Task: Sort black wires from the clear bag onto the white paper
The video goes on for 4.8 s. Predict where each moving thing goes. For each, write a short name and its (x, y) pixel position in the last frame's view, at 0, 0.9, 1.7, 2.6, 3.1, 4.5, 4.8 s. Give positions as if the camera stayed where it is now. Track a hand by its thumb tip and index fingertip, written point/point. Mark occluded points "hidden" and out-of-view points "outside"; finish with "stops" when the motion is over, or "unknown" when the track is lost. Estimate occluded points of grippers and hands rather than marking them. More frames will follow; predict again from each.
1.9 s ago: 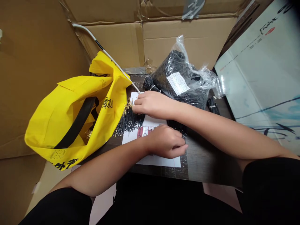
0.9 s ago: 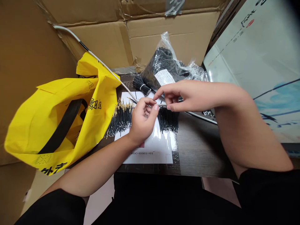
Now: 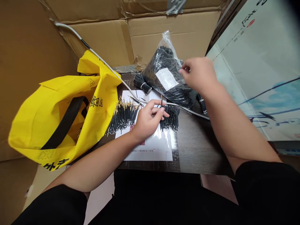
short black wire with gold tip: (162, 103) (166, 108) (161, 109) (163, 111) (167, 111) stops
left hand: (165, 109)/(165, 106) (168, 113)/(171, 108) (164, 112)/(163, 107) (167, 113)/(165, 114) (168, 114)/(167, 115) (168, 112)/(166, 113) (168, 111)/(165, 112)
right hand: (179, 71)/(179, 73) (182, 74)/(180, 76) (183, 75)/(183, 75) (167, 107)/(167, 108) (171, 107)/(171, 109) (171, 108)/(165, 104) (170, 110)/(162, 104)

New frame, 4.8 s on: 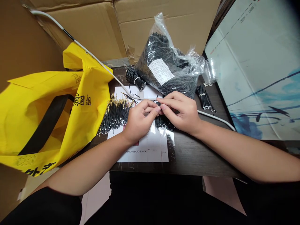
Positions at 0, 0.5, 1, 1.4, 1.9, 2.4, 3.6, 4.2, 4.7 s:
short black wire with gold tip: (159, 108) (161, 109) (163, 112) (164, 112) (164, 112) (162, 112) (177, 115) hidden hidden
left hand: (162, 108)/(158, 109) (162, 110)/(154, 89) (164, 114)/(155, 88) (164, 115)/(157, 89) (165, 116)/(157, 89) (164, 113)/(156, 88) (168, 133)/(152, 139) (168, 147)/(152, 147) (167, 132)/(153, 140)
right hand: (163, 107)/(154, 101) (164, 106)/(156, 98) (162, 107)/(165, 112) (162, 107)/(164, 108) (163, 105)/(164, 108) (161, 106)/(162, 110) (175, 101)/(179, 104) (130, 107)/(129, 111) (135, 96)/(133, 99)

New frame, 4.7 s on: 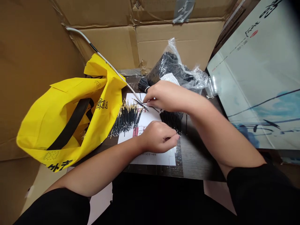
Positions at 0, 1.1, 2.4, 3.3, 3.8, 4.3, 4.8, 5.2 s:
short black wire with gold tip: (154, 108) (161, 102) (165, 112) (168, 114) stops
left hand: (177, 136)/(165, 143) (161, 107)/(167, 109) (168, 112)/(157, 123) (171, 115)/(159, 125) stops

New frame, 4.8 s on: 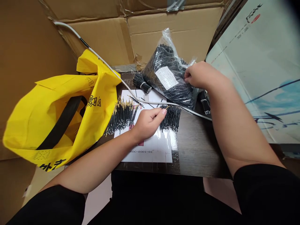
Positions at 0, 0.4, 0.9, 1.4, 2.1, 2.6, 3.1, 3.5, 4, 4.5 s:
left hand: (165, 111)/(153, 121) (164, 111)/(153, 121) (165, 111)/(153, 122) (165, 111)/(153, 122) (164, 109)/(165, 112) (165, 112)/(166, 115) (165, 113)/(166, 116) (165, 114)/(167, 117) (165, 114)/(167, 117) (168, 115)/(169, 118)
right hand: (187, 81)/(186, 81) (187, 72)/(183, 73) (184, 75)/(182, 75) (183, 72)/(182, 72) (179, 88)/(168, 86) (174, 110)/(165, 108) (174, 112)/(171, 112) (173, 112)/(172, 113) (173, 113)/(171, 113) (172, 113)/(172, 109)

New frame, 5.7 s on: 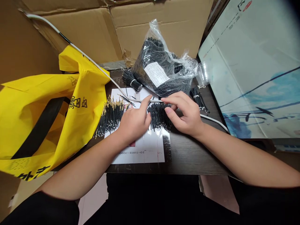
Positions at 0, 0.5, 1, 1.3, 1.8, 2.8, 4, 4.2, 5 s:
short black wire with gold tip: hidden hidden hidden hidden (122, 113) (142, 106) (155, 114) stops
left hand: (149, 114)/(151, 96) (146, 116)/(154, 103) (160, 141)/(157, 143) (160, 141)/(158, 143) (155, 135)/(154, 139) (140, 101)/(144, 109) (148, 118)/(144, 124) (150, 118)/(145, 125) (157, 116)/(143, 126)
right hand: (167, 110)/(161, 102) (167, 108)/(162, 104) (122, 106)/(120, 107) (118, 107)/(122, 107) (127, 103)/(126, 106) (145, 103)/(153, 104) (175, 69)/(176, 69) (176, 72)/(178, 70) unknown

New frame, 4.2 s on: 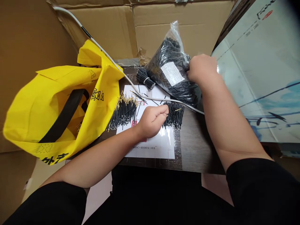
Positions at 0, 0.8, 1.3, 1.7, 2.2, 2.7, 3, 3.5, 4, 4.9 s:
short black wire with gold tip: (172, 112) (172, 112) (171, 108) (172, 110) (173, 108) (173, 110) (173, 109) (173, 108) (173, 108) (177, 108)
left hand: (166, 114)/(161, 121) (173, 113)/(159, 121) (172, 110)/(170, 118) (172, 111)/(172, 116) (172, 110)/(172, 116) (172, 111)/(171, 116) (173, 111)/(172, 116) (172, 109)/(172, 113) (172, 110)/(173, 113) (175, 114)/(174, 110)

